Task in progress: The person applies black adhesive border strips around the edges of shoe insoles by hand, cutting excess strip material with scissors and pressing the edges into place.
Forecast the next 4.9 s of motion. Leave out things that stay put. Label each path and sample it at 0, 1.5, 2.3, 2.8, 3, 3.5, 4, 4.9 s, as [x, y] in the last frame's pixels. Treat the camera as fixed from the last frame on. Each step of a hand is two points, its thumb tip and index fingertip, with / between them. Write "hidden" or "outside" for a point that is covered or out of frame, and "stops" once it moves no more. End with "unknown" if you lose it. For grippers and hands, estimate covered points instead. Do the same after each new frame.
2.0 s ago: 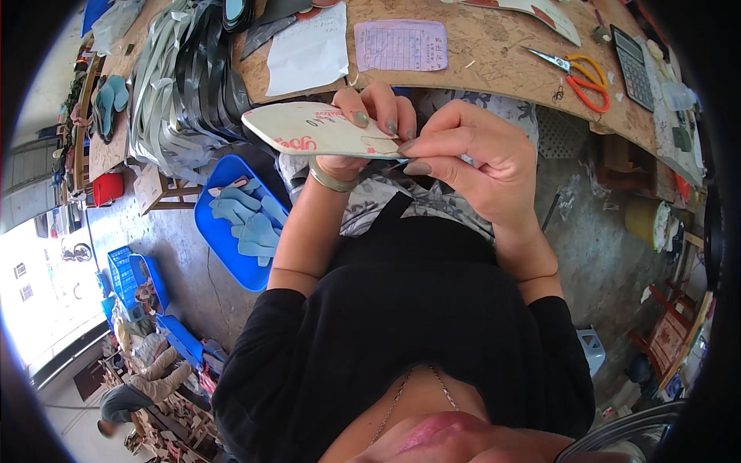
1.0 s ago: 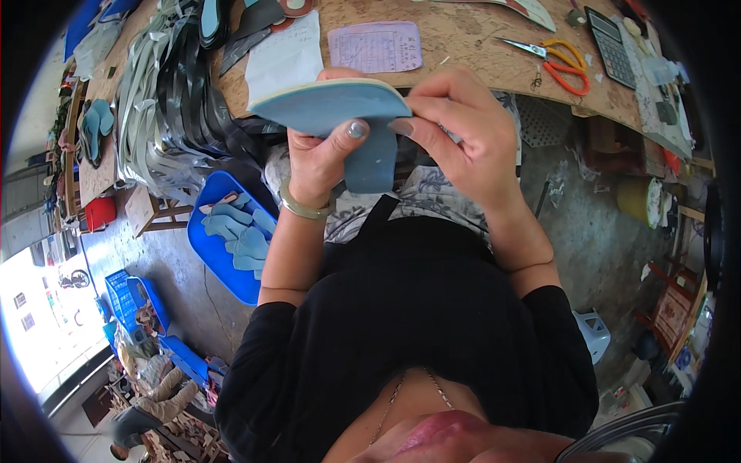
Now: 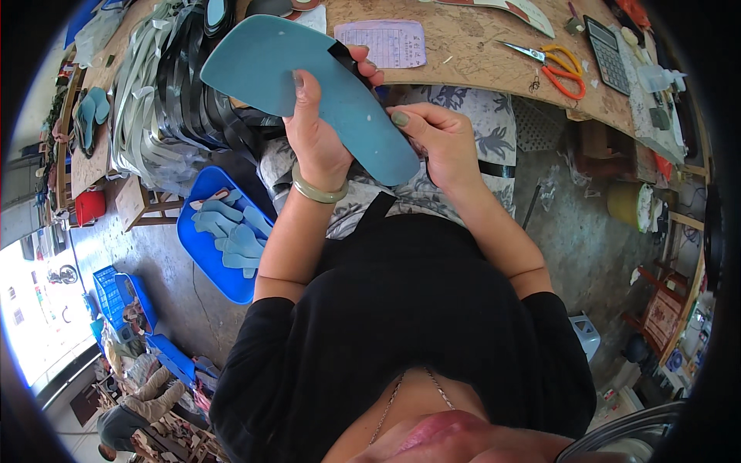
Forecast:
blue and white shoe insole: [322, 93] [323, 74] [284, 92] [291, 76] [336, 71] [405, 67] [383, 129] [415, 99]
black adhesive border strip: [361, 76] [376, 84] [316, 71] [337, 74] [380, 54] [429, 54] [442, 42] [406, 27]
left hand: [297, 72]/[337, 50] [368, 76]/[382, 65] [328, 91]/[343, 74] [364, 106]/[368, 101] [400, 140]/[386, 118] [404, 86]/[396, 80] [443, 90]/[444, 83] [407, 40]/[417, 39]
right hand: [397, 117]/[387, 112] [414, 106]/[409, 86] [402, 147]/[399, 139] [402, 135]/[401, 124] [445, 88]/[445, 78] [456, 35]/[436, 26] [486, 38]/[486, 25] [429, 68]/[425, 53]

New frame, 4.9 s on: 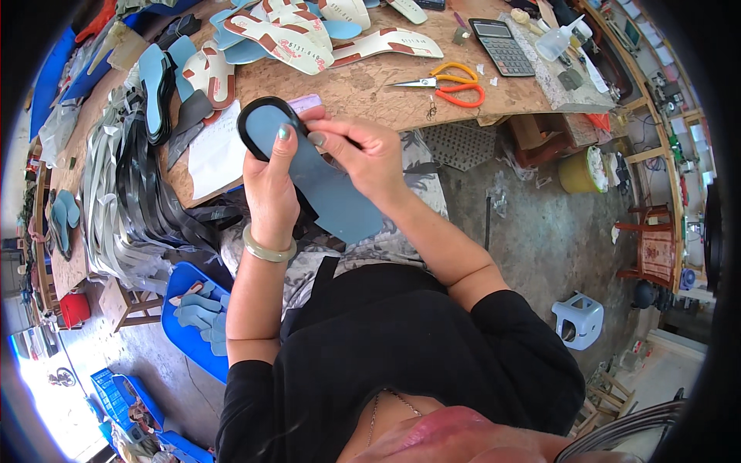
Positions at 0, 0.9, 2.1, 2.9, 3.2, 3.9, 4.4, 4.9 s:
blue and white shoe insole: [311, 171] [312, 182] [299, 184] [286, 177] [271, 181] [281, 173] [324, 262] [284, 244]
black adhesive border strip: [289, 112] [286, 127] [308, 160] [297, 159] [280, 161] [297, 162] [339, 229] [342, 179]
left hand: [289, 125]/[303, 118] [303, 139]/[301, 134] [296, 134]/[301, 137] [309, 170]/[314, 160] [296, 170]/[304, 159] [310, 171]/[309, 163] [320, 229]/[322, 214] [322, 214]/[323, 190]
right hand: [318, 140]/[312, 128] [320, 167]/[316, 155] [330, 177]/[327, 168] [336, 138]/[328, 140] [330, 167]/[326, 163] [322, 176]/[323, 177] [333, 195]/[330, 174] [333, 190]/[324, 176]

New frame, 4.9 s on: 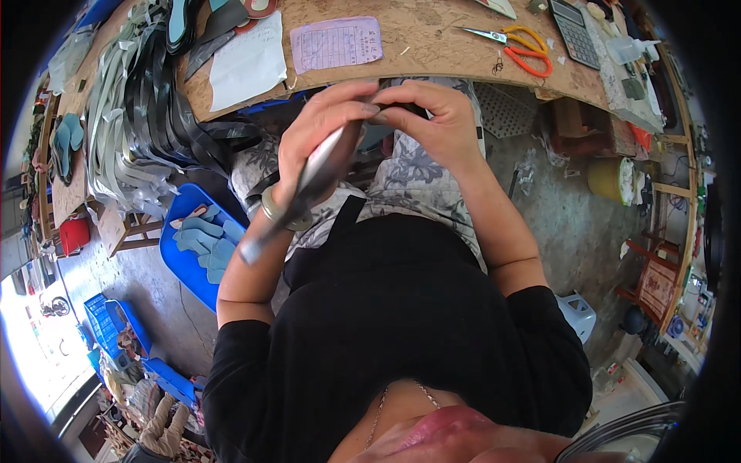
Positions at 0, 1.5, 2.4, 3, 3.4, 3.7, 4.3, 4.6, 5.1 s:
blue and white shoe insole: [315, 171] [383, 172] [368, 140] [295, 70] [309, 68] [310, 69] [333, 72] [339, 79] [332, 90]
black adhesive border strip: [399, 109] [414, 134] [396, 117] [349, 61] [358, 65] [359, 68] [372, 78] [375, 85] [380, 115]
left hand: [368, 144]/[378, 116] [364, 142]/[401, 137] [352, 95]/[313, 73] [337, 77]/[355, 52] [341, 77]/[360, 57] [339, 76]/[357, 57] [356, 100]/[370, 69] [357, 102]/[376, 74] [339, 122]/[358, 97]
right hand: [385, 119]/[377, 102] [421, 86]/[411, 70] [398, 84]/[390, 73] [401, 72]/[389, 66] [396, 76]/[389, 73] [395, 83]/[389, 78] [393, 92]/[382, 92] [415, 84]/[397, 67] [497, 99]/[493, 92]

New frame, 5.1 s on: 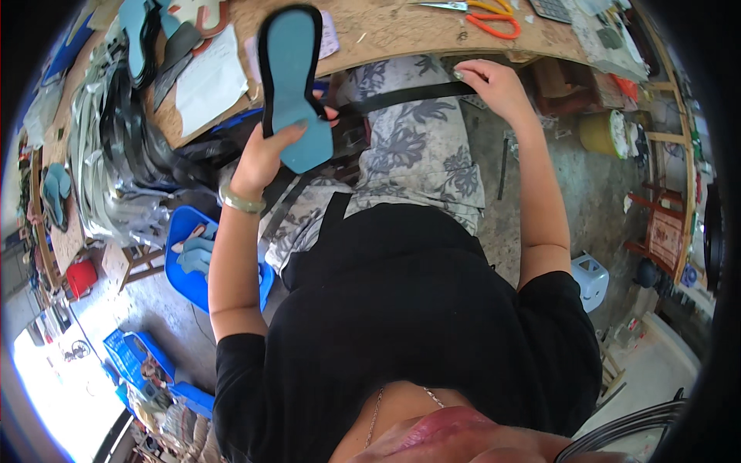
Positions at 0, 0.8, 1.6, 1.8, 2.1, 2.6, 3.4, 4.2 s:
blue and white shoe insole: [293, 95] [289, 99] [333, 162] [289, 117] [288, 100] [292, 71] [334, 133] [243, 99]
black adhesive border strip: [347, 110] [323, 94] [358, 130] [325, 109] [322, 86] [330, 63] [328, 60] [261, 85]
orange and yellow handled scissors: [472, 10] [494, 77] [419, 171] [447, 145] [441, 10] [436, 3] stops
left hand: [305, 125]/[321, 96] [325, 120]/[333, 96] [350, 155]/[346, 122] [325, 136]/[326, 100] [310, 111]/[332, 82] [321, 86]/[334, 78] [296, 61]/[336, 76] [209, 95]/[259, 68]
right hand: [467, 71]/[461, 65] [480, 108]/[476, 54] [414, 196]/[407, 157] [436, 161]/[432, 121] [460, 21]/outside [352, 103]/[337, 83] [324, 73]/[298, 69] [324, 143]/[307, 131]

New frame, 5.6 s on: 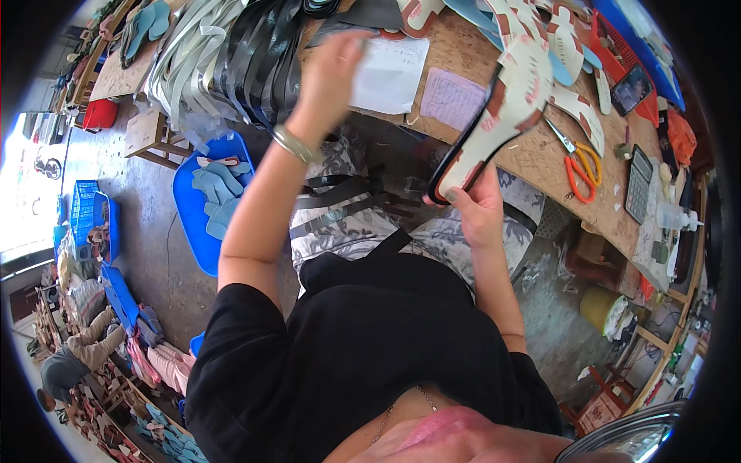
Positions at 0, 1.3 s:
blue and white shoe insole: [496, 122] [539, 141]
black adhesive border strip: [500, 148] [551, 158]
dark gray sheet piece: [338, 28] [480, 126]
left hand: [356, 47]/[367, 41] [458, 156]/[472, 118]
right hand: [449, 190]/[456, 153] [494, 158]/[512, 123]

